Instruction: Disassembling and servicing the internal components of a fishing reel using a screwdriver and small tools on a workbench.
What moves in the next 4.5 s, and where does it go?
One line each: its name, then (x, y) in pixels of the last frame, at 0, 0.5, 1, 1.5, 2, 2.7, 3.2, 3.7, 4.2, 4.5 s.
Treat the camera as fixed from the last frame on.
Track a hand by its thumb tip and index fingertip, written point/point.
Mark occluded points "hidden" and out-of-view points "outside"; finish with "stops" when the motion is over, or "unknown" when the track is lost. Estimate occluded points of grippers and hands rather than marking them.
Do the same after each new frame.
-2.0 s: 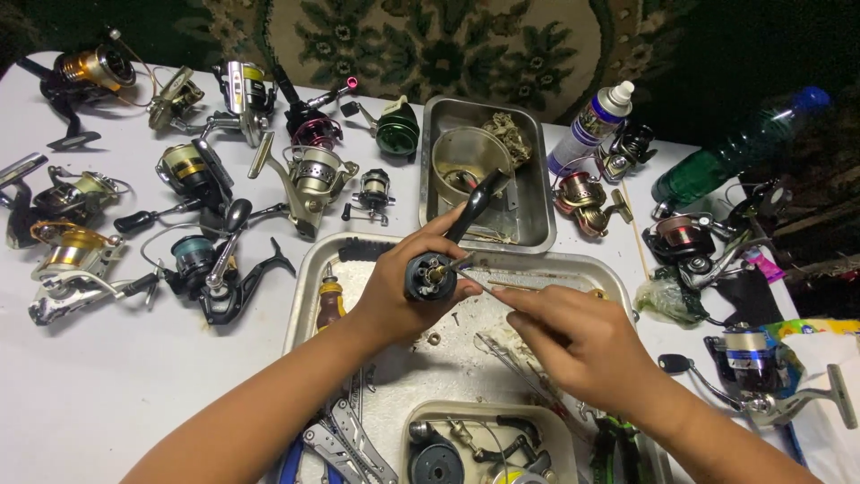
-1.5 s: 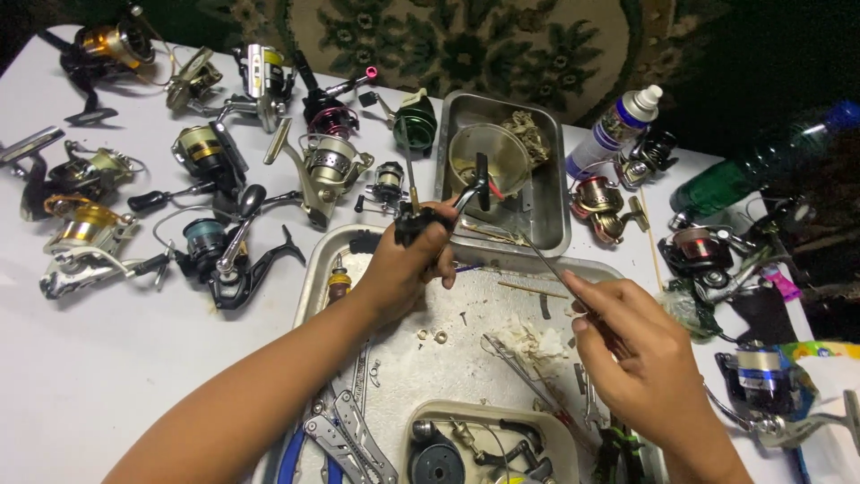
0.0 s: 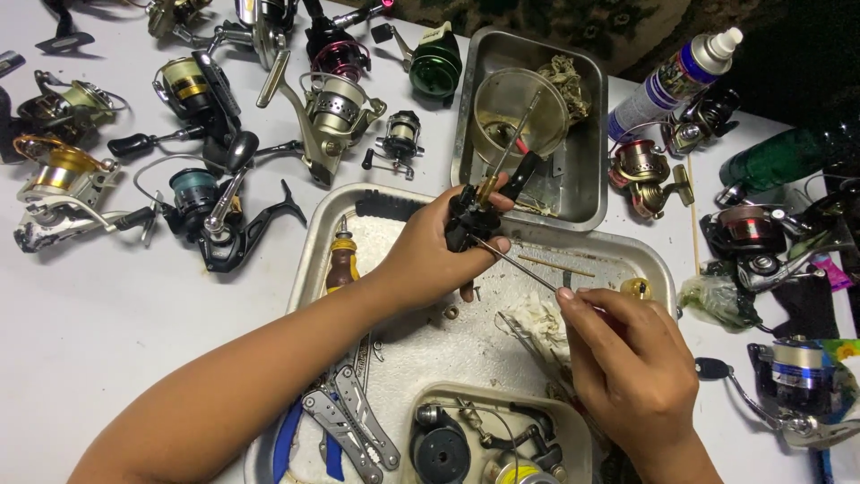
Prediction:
black fishing reel body: (473, 218) (474, 218) (481, 224) (483, 232) (496, 235) (491, 236) (490, 236) (493, 228) (460, 211) (462, 218)
red-handled screwdriver: (555, 290) (547, 303) (540, 300) (542, 306) (554, 311) (550, 314) (551, 314) (572, 325) (599, 282) (575, 291)
left hand: (506, 244)/(508, 214) (502, 240)/(500, 190) (500, 256)/(499, 180) (501, 264)/(501, 196) (514, 264)/(521, 233) (507, 267)/(504, 201) (503, 272)/(497, 189) (525, 256)/(531, 214) (505, 246)/(506, 164) (508, 249)/(510, 174)
right hand: (573, 310)/(564, 295) (567, 326)/(551, 307) (569, 335)/(544, 302) (566, 336)/(547, 309) (574, 348)/(559, 317) (584, 351)/(551, 318) (575, 344)/(559, 315) (592, 351)/(582, 315) (624, 323)/(613, 292) (595, 319)/(584, 294)

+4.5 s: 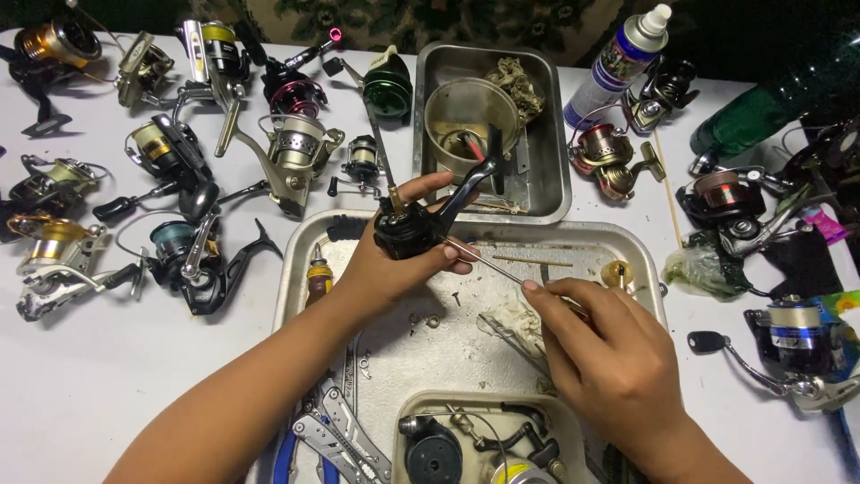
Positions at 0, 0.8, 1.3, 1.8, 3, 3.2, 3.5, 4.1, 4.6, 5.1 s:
black fishing reel body: (411, 230) (411, 231) (418, 233) (419, 235) (420, 235) (424, 237) (432, 246) (437, 253) (436, 259) (409, 221)
red-handled screwdriver: (525, 285) (524, 283) (523, 283) (525, 284) (521, 285) (519, 286) (513, 290) (521, 286) (521, 298) (544, 263)
left hand: (459, 253)/(451, 182) (462, 252)/(458, 184) (461, 250)/(462, 194) (464, 254)/(463, 198) (463, 252)/(463, 199) (465, 255)/(465, 204) (470, 264)/(473, 212) (478, 275)/(477, 222) (473, 283)/(469, 227) (436, 249)/(449, 192)
right hand: (549, 309)/(533, 287) (555, 306)/(526, 285) (560, 304)/(528, 281) (562, 308)/(529, 285) (551, 305)/(526, 288) (557, 320)/(522, 289) (556, 319)/(517, 296) (554, 302)/(521, 281) (533, 325)/(510, 289) (557, 292)/(535, 249)

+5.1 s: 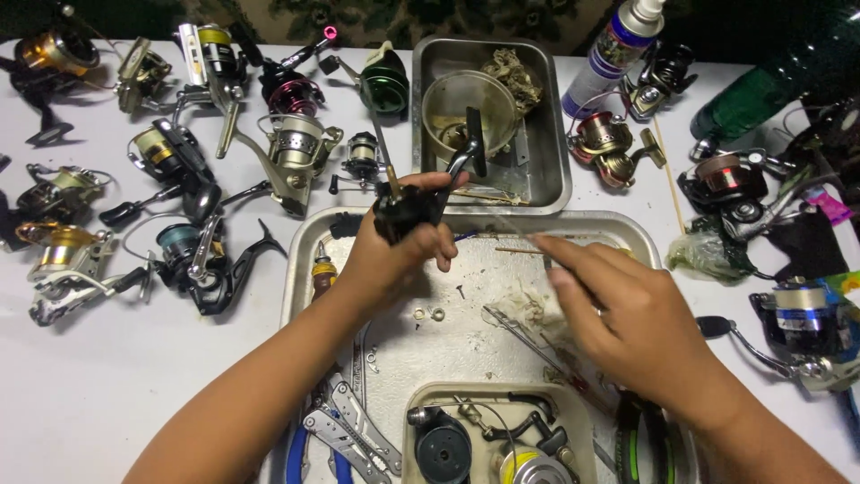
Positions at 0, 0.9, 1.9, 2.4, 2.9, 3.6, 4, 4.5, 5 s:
red-handled screwdriver: (544, 250) (489, 283) (485, 287) (484, 286) (484, 287) (484, 299) (485, 304) (487, 303) (478, 290)
left hand: (436, 240)/(448, 184) (431, 211)/(438, 197) (443, 219)/(448, 207) (438, 216)/(447, 206) (440, 217)/(445, 206) (450, 224)/(449, 209) (449, 224)/(443, 204) (445, 225)/(437, 204) (441, 223)/(429, 199)
right hand: (557, 279)/(535, 237) (528, 300)/(497, 283) (536, 294)/(491, 286) (533, 296)/(495, 291) (525, 296)/(491, 288) (506, 313)/(487, 294) (499, 314)/(476, 292) (529, 311)/(470, 285) (521, 316)/(473, 284)

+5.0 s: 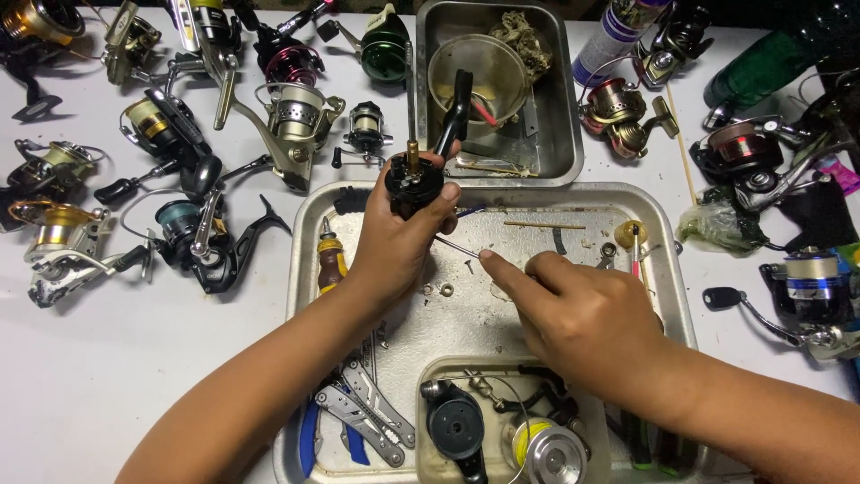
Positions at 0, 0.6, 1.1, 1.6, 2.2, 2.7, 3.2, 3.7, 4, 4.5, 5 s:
black fishing reel body: (417, 184) (423, 174) (417, 180) (476, 202) (522, 204) (491, 207) (518, 254) (519, 260) (500, 254) stops
red-handled screwdriver: (494, 262) (526, 250) (576, 290) (584, 303) (584, 303) hidden hidden hidden hidden hidden hidden
left hand: (455, 193)/(440, 169) (463, 183)/(453, 158) (446, 184)/(435, 111) (508, 225)/(509, 133) (530, 222)/(504, 166) (497, 220)/(493, 169) (510, 275)/(528, 215) (523, 280)/(543, 221) (515, 278)/(518, 231) (516, 288)/(524, 237) (511, 284)/(525, 237)
right hand: (536, 289)/(488, 257) (550, 273)/(528, 241) (582, 322)/(572, 283) (633, 245)/(647, 177) (640, 182)/(608, 172) (525, 301)/(539, 248) (550, 248)/(542, 219) (548, 255)/(545, 237) (553, 248)/(574, 201) (558, 252)/(565, 255) (550, 247)/(564, 254)

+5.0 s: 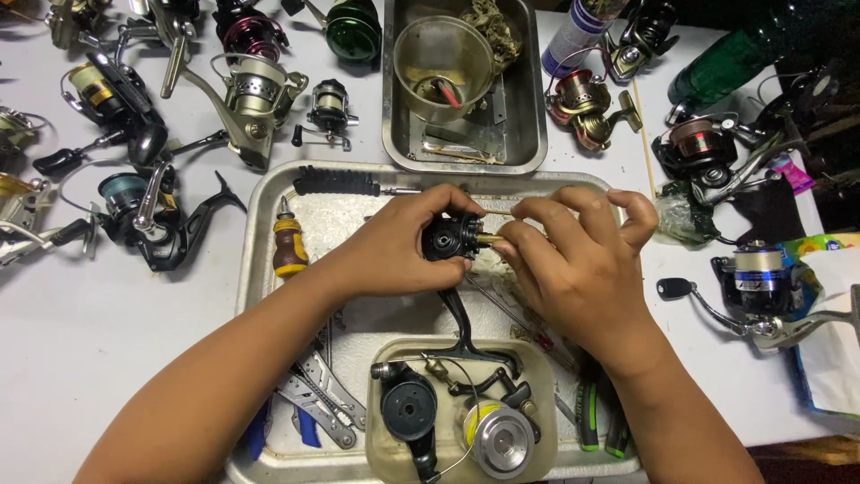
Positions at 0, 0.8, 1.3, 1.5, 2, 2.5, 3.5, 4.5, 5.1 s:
black fishing reel body: (451, 241) (447, 237) (447, 238) (447, 240) (448, 240) (450, 242) (457, 234) (464, 260) (467, 261)
left hand: (461, 267)/(478, 220) (457, 264)/(476, 214) (457, 265)/(475, 215) (458, 264)/(477, 216) (458, 267)/(477, 218) (461, 270)/(481, 220) (455, 253)/(478, 215) (452, 279)/(495, 242) (452, 282)/(495, 247)
right hand: (498, 230)/(512, 237) (496, 225)/(504, 232) (495, 226)/(503, 233) (498, 227)/(511, 240) (496, 231)/(505, 236) (504, 235)/(505, 239) (521, 247)/(526, 199) (490, 270)/(480, 253) (493, 274)/(486, 257)

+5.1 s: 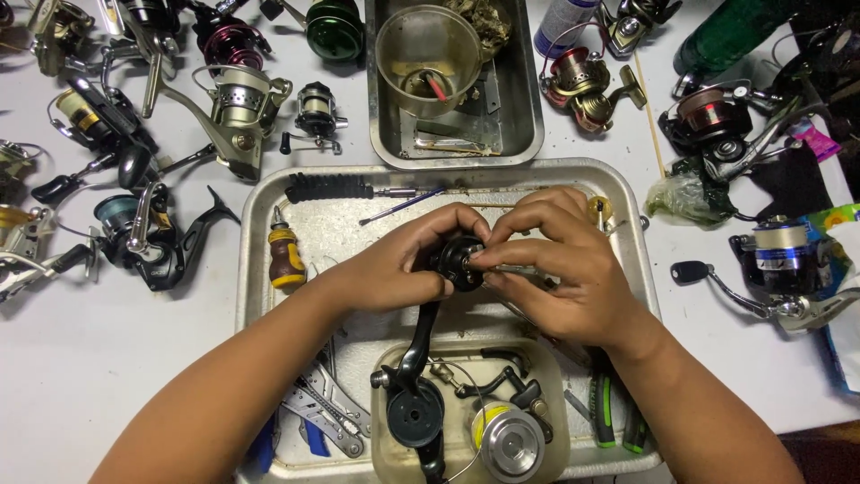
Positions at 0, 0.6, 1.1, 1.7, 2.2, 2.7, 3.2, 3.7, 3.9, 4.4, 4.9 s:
black fishing reel body: (458, 262) (459, 252) (452, 222) (455, 229) (459, 228) (458, 232) (456, 257) (458, 258) stops
left hand: (445, 284)/(488, 245) (449, 278)/(486, 228) (445, 251)/(468, 195) (460, 257)/(485, 188) (461, 257)/(484, 186) (461, 263)/(485, 196) (464, 278)/(489, 231) (463, 279)/(492, 235) (465, 282)/(491, 241) stops
right hand: (485, 275)/(476, 258) (487, 271)/(491, 230) (482, 247)/(489, 210) (485, 249)/(488, 209) (486, 243)/(491, 207) (497, 249)/(495, 203) (494, 258)/(480, 237) (493, 253)/(481, 235) (493, 261)/(476, 236) (488, 258)/(480, 243) (489, 260)/(487, 240)

